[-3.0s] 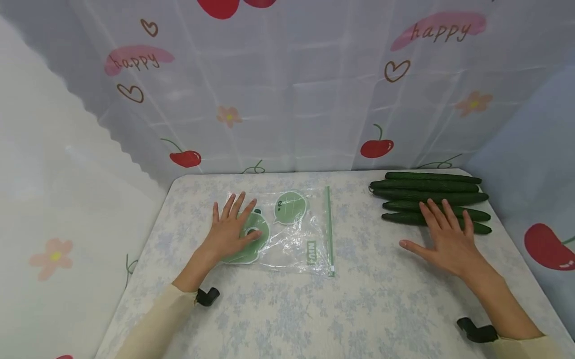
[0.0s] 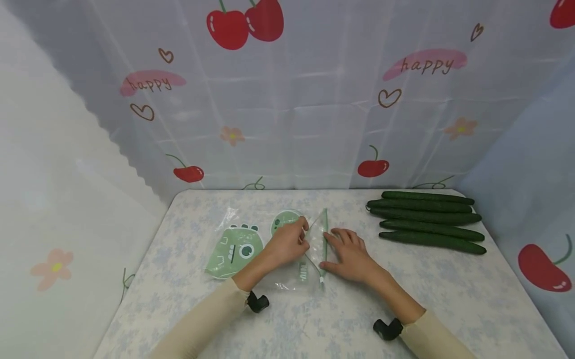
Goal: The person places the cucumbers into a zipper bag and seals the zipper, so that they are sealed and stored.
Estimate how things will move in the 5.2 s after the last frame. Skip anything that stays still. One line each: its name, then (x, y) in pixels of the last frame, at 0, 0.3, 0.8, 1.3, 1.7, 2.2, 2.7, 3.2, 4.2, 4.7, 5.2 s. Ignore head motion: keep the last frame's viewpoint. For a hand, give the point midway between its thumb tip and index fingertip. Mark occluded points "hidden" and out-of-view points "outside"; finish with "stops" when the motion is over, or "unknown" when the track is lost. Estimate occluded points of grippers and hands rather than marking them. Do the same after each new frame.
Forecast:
right hand: (325, 248) (326, 253) (327, 258) (329, 258) (329, 256) (346, 250) (406, 243) (462, 242) (479, 248) (487, 246) (491, 243)

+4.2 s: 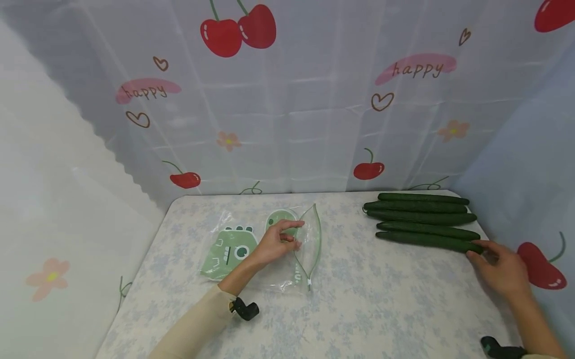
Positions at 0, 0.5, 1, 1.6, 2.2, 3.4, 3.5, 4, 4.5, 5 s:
slender dark green cucumber: (430, 240) (432, 239) (436, 236) (412, 231) (367, 234) (305, 240) (303, 240) (292, 242) (291, 242) (286, 248)
left hand: (305, 234) (305, 234) (306, 234) (306, 233) (308, 233) (318, 231) stops
right hand: (475, 247) (482, 245) (485, 243) (463, 237) (414, 235) (350, 240) (346, 240) (332, 239) (331, 241) (325, 248)

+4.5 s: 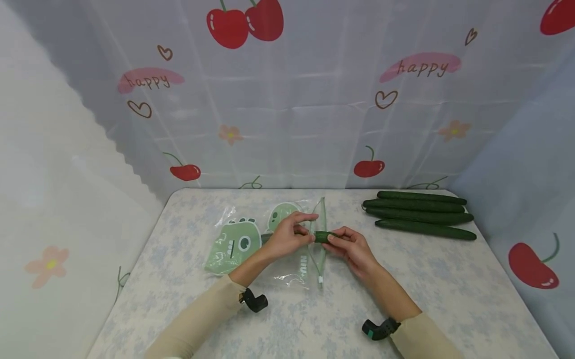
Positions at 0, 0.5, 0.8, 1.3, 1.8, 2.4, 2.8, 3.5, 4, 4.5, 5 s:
slender dark green cucumber: (291, 237) (286, 244) (282, 244) (279, 244) (270, 243) stops
left hand: (318, 227) (318, 230) (316, 232) (314, 232) (314, 232) (313, 233) (313, 233) (312, 234) (306, 233) (300, 232) (296, 231)
right hand: (331, 237) (325, 244) (322, 245) (323, 245) (318, 246) (340, 245) (383, 243) (464, 233) (476, 235) (480, 236) (484, 238)

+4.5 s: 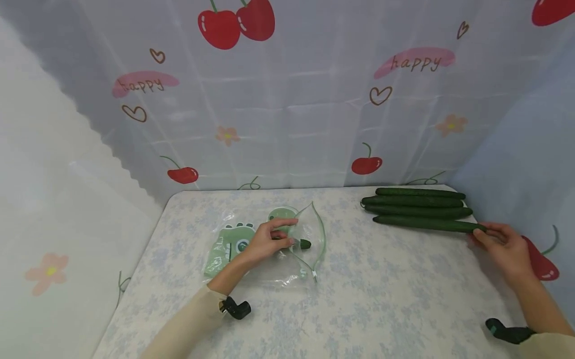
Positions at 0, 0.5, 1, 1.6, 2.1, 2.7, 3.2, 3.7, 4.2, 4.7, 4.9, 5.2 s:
slender dark green cucumber: (429, 223) (431, 224) (430, 221) (405, 225) (376, 229) (346, 233) (324, 233) (306, 232) (292, 231) (283, 231) (281, 233) (275, 237)
right hand: (479, 230) (483, 232) (484, 231) (462, 230) (427, 229) (388, 233) (365, 235) (347, 234) (334, 231) (321, 232) (318, 234) (315, 237)

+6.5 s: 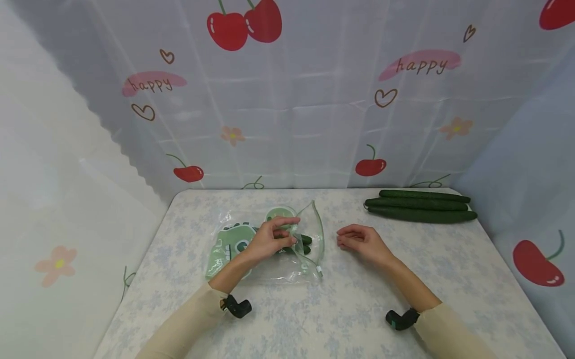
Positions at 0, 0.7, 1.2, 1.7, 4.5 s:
right hand: (343, 237) (416, 225) (452, 221) (475, 216) (491, 218)

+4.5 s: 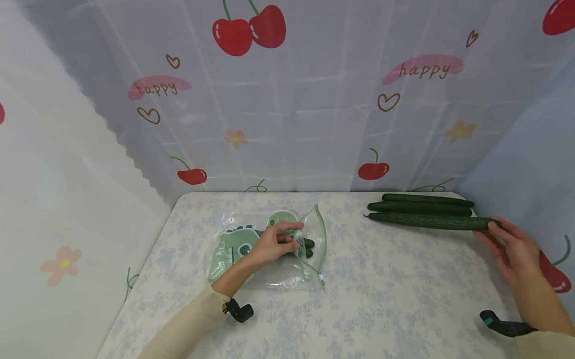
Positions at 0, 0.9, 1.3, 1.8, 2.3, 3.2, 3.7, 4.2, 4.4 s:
thick dark green cucumber: (434, 221) (414, 218) (398, 220) (375, 223) (353, 223) (340, 225) (319, 224) (303, 224) (298, 224)
right hand: (495, 222) (475, 218) (458, 218) (430, 216) (404, 216) (389, 217) (366, 216) (348, 218) (342, 218)

